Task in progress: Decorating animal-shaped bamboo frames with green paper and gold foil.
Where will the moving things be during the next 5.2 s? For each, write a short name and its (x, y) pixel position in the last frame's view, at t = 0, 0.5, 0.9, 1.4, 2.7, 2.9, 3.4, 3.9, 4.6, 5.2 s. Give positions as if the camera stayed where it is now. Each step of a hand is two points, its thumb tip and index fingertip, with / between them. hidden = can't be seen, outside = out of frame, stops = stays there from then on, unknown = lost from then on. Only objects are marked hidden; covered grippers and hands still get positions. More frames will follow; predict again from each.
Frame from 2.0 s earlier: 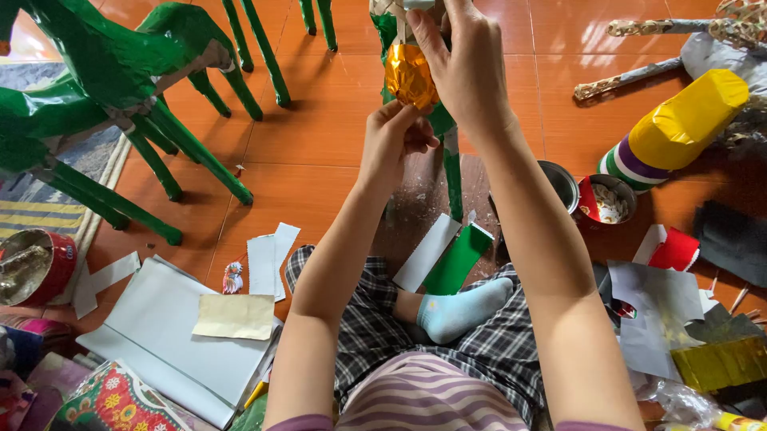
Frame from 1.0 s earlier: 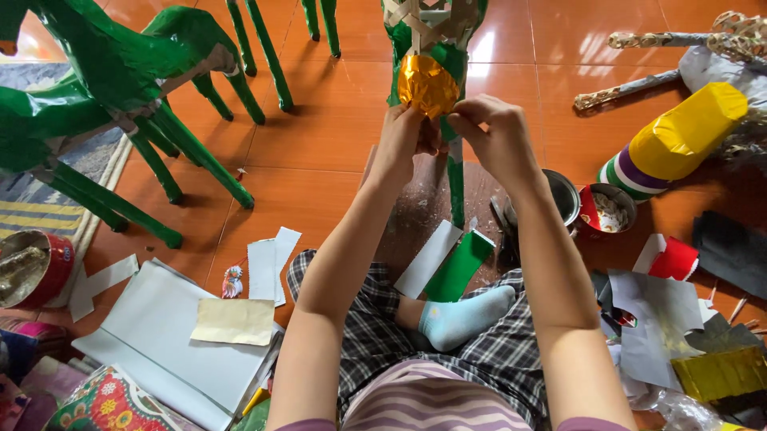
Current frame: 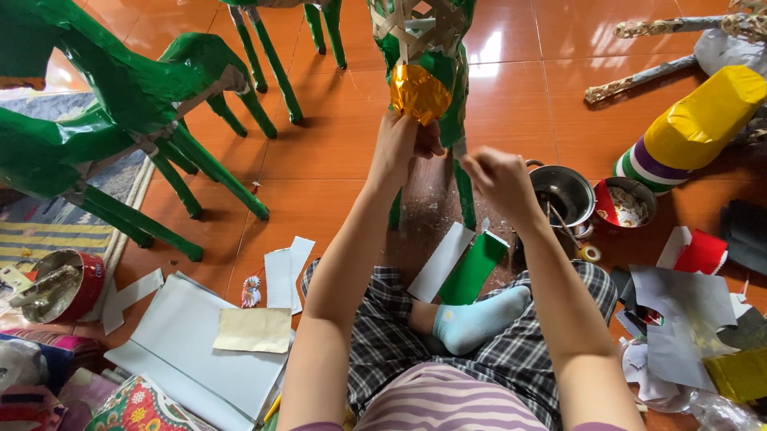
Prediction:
green paper-covered bamboo animal frame: (425, 62) (425, 62) (425, 62) (425, 62) (396, 124) (398, 120) (350, 134) stops
green paper strip with white back: (441, 262) (441, 262) (441, 262) (441, 262) (441, 262) (441, 262) (441, 262) (441, 262) (447, 252) (427, 250)
thin wooden glue stick: (549, 218) (549, 218) (549, 218) (549, 218) (549, 218) (549, 218) (549, 218) (546, 200) (515, 204) (440, 230)
thin wooden glue stick: (563, 225) (563, 225) (563, 225) (563, 225) (563, 225) (563, 225) (563, 225) (553, 200) (521, 203) (441, 228)
left hand: (429, 110)/(437, 133) (411, 93)/(459, 126) (381, 203)/(388, 202) (366, 229)/(371, 228) (385, 229)/(371, 218) (392, 241)/(384, 240) (413, 283)/(405, 272) (419, 288)/(410, 277) (426, 273)/(418, 255) (428, 262)/(424, 259)
right hand: (465, 158)/(467, 175) (516, 264)/(512, 261) (493, 271)/(490, 268) (389, 167)/(394, 141) (443, 125)/(442, 117) (436, 118)/(434, 108) (476, 187)/(482, 175) (559, 212)/(561, 217) (525, 232)/(519, 225) (453, 252)/(449, 237)

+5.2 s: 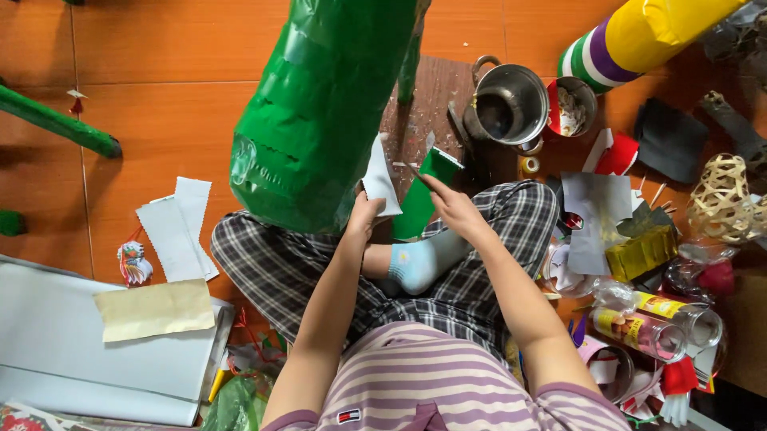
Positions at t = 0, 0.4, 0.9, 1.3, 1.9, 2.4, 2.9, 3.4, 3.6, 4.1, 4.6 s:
green paper strip with white back: (379, 177) (382, 186) (375, 168) (372, 166) (376, 166) (370, 158) (384, 164) (449, 196) (446, 169) (372, 19) outside
thin wooden glue stick: (419, 176) (387, 159) (399, 223) (420, 212) (379, 146) (373, 148) (491, 141) (525, 136) stops
thin wooden glue stick: (423, 175) (391, 158) (402, 221) (422, 211) (382, 140) (376, 139) (492, 140) (532, 119) stops
left hand: (389, 199)/(381, 192) (382, 202)/(379, 200) (370, 188)/(370, 192) (369, 188)/(372, 190) (381, 192)/(376, 194) (373, 216)/(380, 200) (394, 203)/(395, 206) (459, 177)/(473, 170) (442, 184)/(449, 174) outside outside
right hand: (431, 196)/(422, 176) (402, 184)/(390, 162) (430, 265)/(418, 242) (442, 254)/(434, 233) (405, 172)/(396, 154) (399, 175)/(393, 154) (499, 150)/(485, 143) (456, 178)/(469, 138) (444, 169)/(453, 164) outside outside

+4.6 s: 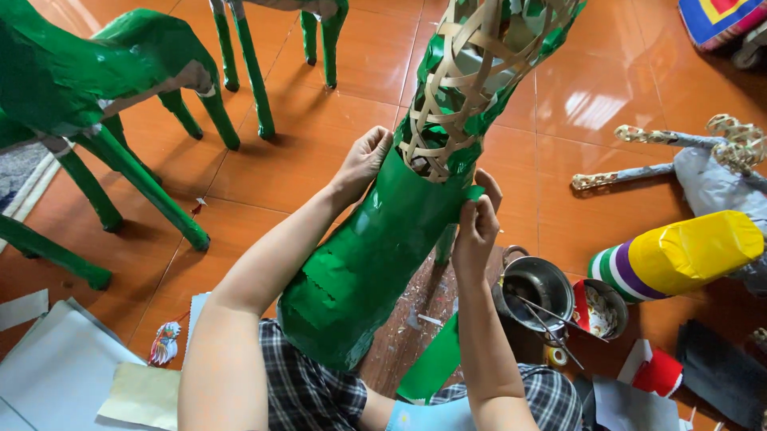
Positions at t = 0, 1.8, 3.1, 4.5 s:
green paper strip with white back: (199, 314) (199, 314) (240, 307) (431, 329)
long serrated white-backed paper strip: hidden hidden (248, 286) (450, 330)
left hand: (393, 132)/(397, 146) (261, 206)/(276, 193) (237, 327)/(212, 323) (413, 338)/(416, 337)
right hand: (472, 194)/(460, 207) (498, 340)/(502, 327) (459, 344)/(461, 343) (493, 310)/(509, 293)

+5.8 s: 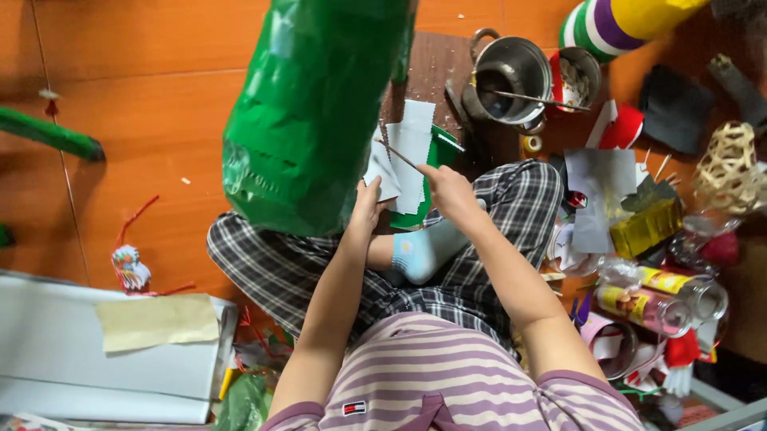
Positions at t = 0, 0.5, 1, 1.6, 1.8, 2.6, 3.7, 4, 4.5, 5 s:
green paper strip with white back: (380, 168) (385, 187) (387, 171) (379, 165) (374, 166) (419, 158) outside outside outside outside
thin wooden glue stick: (401, 157) (404, 184) (423, 185) (393, 150) (394, 148) (529, 113) (530, 103) stops
left hand: (381, 172)/(370, 176) (384, 194)/(370, 168) (373, 174)/(375, 179) (377, 186)/(372, 185) (377, 200)/(365, 185) (420, 172)/(417, 172) outside outside outside outside
right hand: (433, 182)/(418, 166) (432, 210)/(419, 196) (452, 216)/(441, 201) (424, 189)/(407, 169) (422, 184)/(406, 168) (517, 129)/(503, 110) outside outside outside outside

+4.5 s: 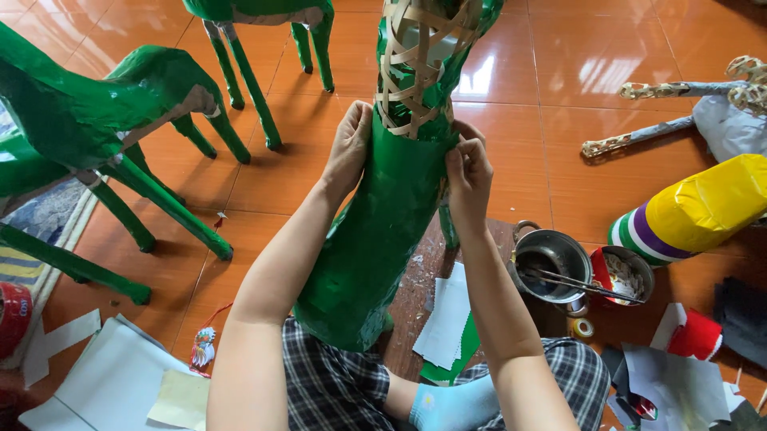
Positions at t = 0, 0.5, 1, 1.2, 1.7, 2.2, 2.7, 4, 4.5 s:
short serrated white-backed paper strip: (442, 320) (442, 320) (442, 320) (442, 320) (442, 320) (436, 314) (437, 316) (452, 300) (444, 305)
left hand: (370, 103)/(378, 115) (388, 94)/(399, 114) (373, 69)/(382, 72) (364, 72)/(373, 65) unknown
right hand: (454, 147)/(455, 162) (457, 139)/(452, 147) (457, 124)/(449, 91) (454, 126)/(438, 101) (471, 229)/(475, 210) (436, 344)/(445, 325) (439, 347)/(445, 325) (574, 288)/(572, 287) (581, 283)/(580, 284)

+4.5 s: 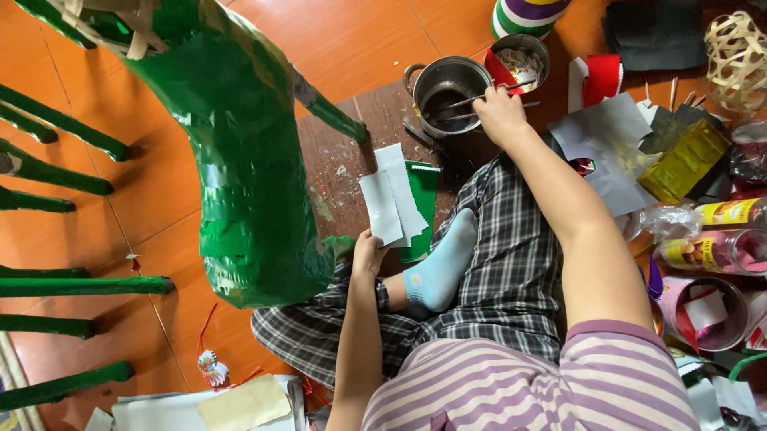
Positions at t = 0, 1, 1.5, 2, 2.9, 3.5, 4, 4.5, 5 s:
short serrated white-backed paper strip: (380, 207) (370, 217) (371, 215) (360, 213) (365, 222) (361, 214) (355, 214) stops
thin wooden glue stick: (470, 114) (432, 141) (434, 139) (435, 129) (371, 232) (391, 246) (354, 214) (354, 195) (341, 205)
left hand: (385, 240)/(379, 226) (375, 236)/(367, 230) (379, 236)/(368, 234) (371, 233)/(368, 228) (370, 227)/(371, 228) (365, 228)/(366, 230) stops
right hand: (482, 106)/(482, 107) (448, 169)/(444, 158) (450, 165)/(447, 154) (449, 164)/(444, 153) (406, 240)/(388, 235) (430, 260)/(416, 250) (386, 225)/(368, 215) (386, 216)/(368, 204) (372, 215)/(351, 210)

